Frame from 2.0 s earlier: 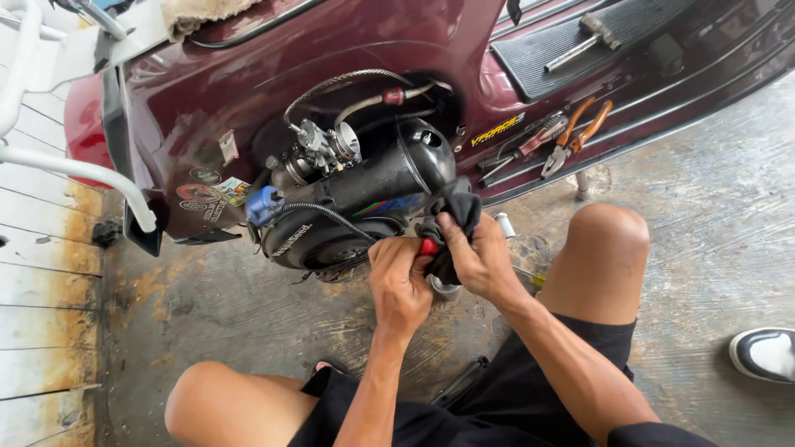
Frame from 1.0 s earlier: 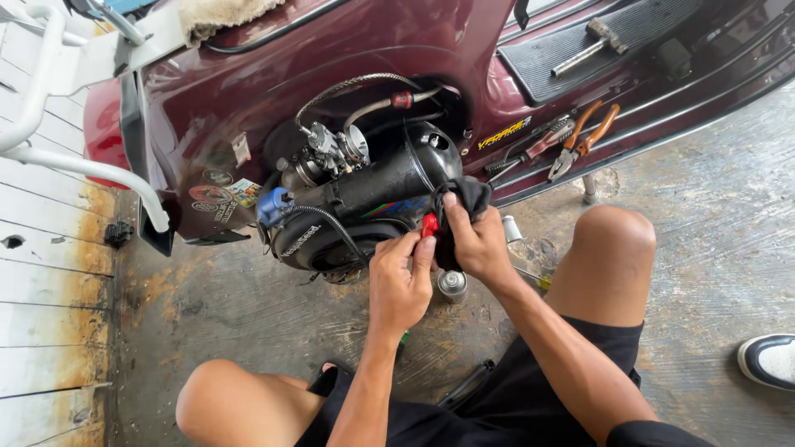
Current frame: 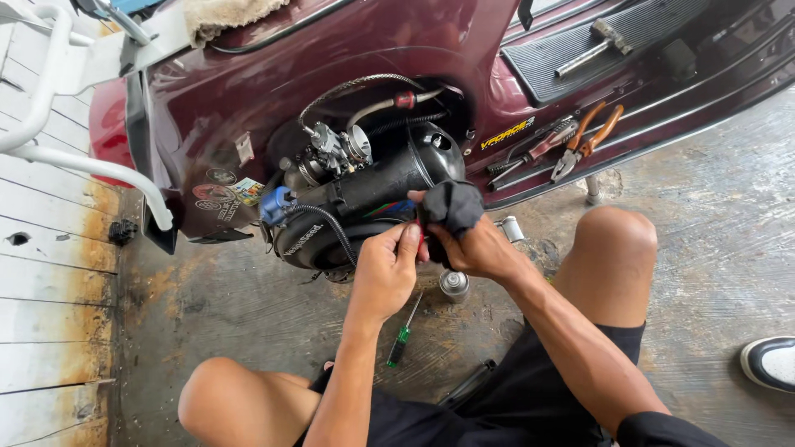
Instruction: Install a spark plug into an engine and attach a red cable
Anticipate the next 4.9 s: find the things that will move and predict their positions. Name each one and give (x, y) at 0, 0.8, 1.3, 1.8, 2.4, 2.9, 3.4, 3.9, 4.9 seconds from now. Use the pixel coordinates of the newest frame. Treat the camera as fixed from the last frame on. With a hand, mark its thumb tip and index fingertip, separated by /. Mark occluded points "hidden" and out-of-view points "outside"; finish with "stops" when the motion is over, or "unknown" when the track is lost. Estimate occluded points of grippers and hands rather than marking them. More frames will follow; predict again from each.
dark gray cloth: (451, 211) (454, 228) (459, 274) (372, 127) (85, 326) (96, 324) (104, 322) (231, 230) (314, 187)
red spark plug cap with cable: (419, 236) (463, 229) (467, 227) (475, 203) (447, 141) (445, 148) (442, 147) stops
left hand: (413, 225)/(425, 261) (455, 248)/(455, 237) (463, 237)/(463, 238) (354, 139)/(345, 147) outside unknown
right hand: (428, 225)/(426, 217) (455, 243)/(458, 239) (465, 250)/(459, 186) (487, 196)/(473, 184) (463, 143)/(449, 128) (461, 146)/(452, 142) (470, 149)/(448, 142) (466, 156)/(444, 136) (450, 153)/(442, 125)

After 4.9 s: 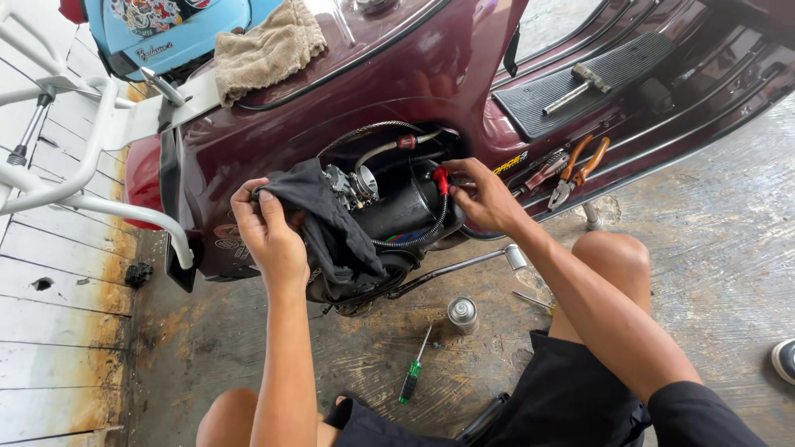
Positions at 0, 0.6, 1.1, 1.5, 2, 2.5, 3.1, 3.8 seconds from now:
dark gray cloth: (325, 226) (367, 233) (522, 144) (535, 82) (517, 144) (509, 124) stops
left hand: (259, 196)/(262, 188) (340, 197)/(339, 187) (345, 213)/(351, 206) (370, 225)/(372, 215) (374, 233)/(373, 223) (372, 233)/(371, 223) (310, 241)/(312, 234) (300, 247)/(300, 240)
right hand: (450, 191)/(440, 166) (398, 230)/(388, 212) (560, 101)/(562, 99) (569, 56)/(582, 29) (530, 149)/(523, 115) (518, 131)/(509, 101) (463, 211)/(468, 198) (464, 211)/(469, 193)

